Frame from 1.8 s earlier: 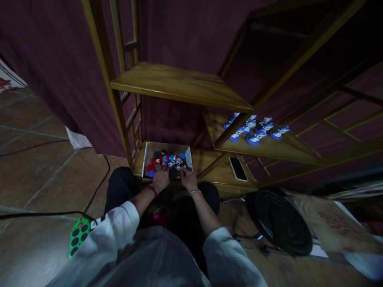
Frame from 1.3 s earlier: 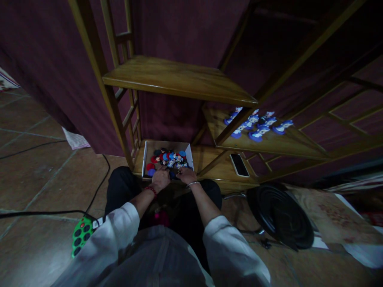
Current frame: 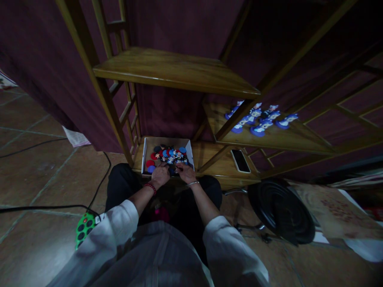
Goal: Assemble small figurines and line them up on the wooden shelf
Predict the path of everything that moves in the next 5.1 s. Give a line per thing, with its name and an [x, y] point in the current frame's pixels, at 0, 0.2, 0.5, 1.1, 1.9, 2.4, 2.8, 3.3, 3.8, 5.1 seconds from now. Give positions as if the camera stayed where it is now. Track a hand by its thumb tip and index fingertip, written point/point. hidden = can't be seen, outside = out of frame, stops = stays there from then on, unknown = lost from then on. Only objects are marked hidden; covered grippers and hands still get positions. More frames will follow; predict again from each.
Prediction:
right hand: [177, 169]/[175, 166] [179, 169]/[176, 165] [182, 167]/[180, 163] [181, 169]/[180, 163] [188, 168]/[185, 165] [185, 170]/[181, 167] [186, 168]/[183, 163] [186, 168]/[184, 163] [187, 168]/[184, 163] [189, 167]/[187, 163]

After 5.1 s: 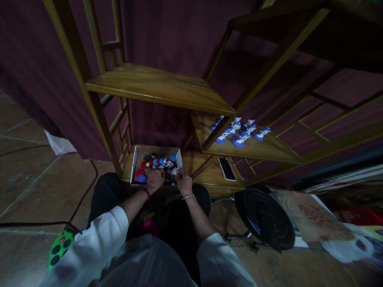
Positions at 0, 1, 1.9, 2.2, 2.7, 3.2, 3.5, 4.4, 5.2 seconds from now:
small blue and white mouse figurine: hidden [165, 170] [154, 171] [151, 169] [152, 168] [152, 169] [152, 169] [154, 169] [158, 168]
left hand: [162, 174]/[164, 175] [164, 172]/[165, 168] [154, 173]/[154, 168] [150, 171]/[149, 166] [151, 171]/[149, 166] [152, 171]/[151, 166] [152, 171]/[151, 166] [154, 170]/[153, 166] [158, 169]/[159, 168]
right hand: [178, 175]/[177, 171] [167, 172]/[167, 169] [167, 174]/[165, 171] [168, 175]/[165, 173] [163, 179]/[162, 176] [161, 183]/[162, 180] [161, 181]/[162, 179] [163, 173]/[162, 170] [162, 174]/[160, 170]

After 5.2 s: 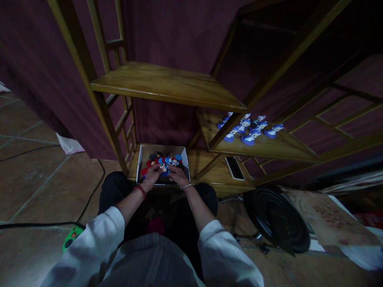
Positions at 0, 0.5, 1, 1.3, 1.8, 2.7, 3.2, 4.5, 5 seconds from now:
small blue and white mouse figurine: [163, 167] [168, 166] [172, 162] stops
right hand: [168, 173]/[166, 169] [166, 170]/[167, 168] [170, 165]/[171, 165] [171, 165]/[172, 165] stops

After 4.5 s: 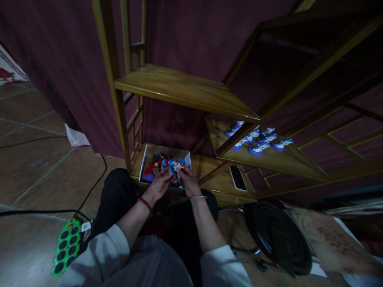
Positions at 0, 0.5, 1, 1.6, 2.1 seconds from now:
left hand: [173, 173]/[172, 168] [173, 173]/[172, 169] [173, 173]/[172, 170] [172, 175]/[170, 176] [172, 175]/[170, 177]

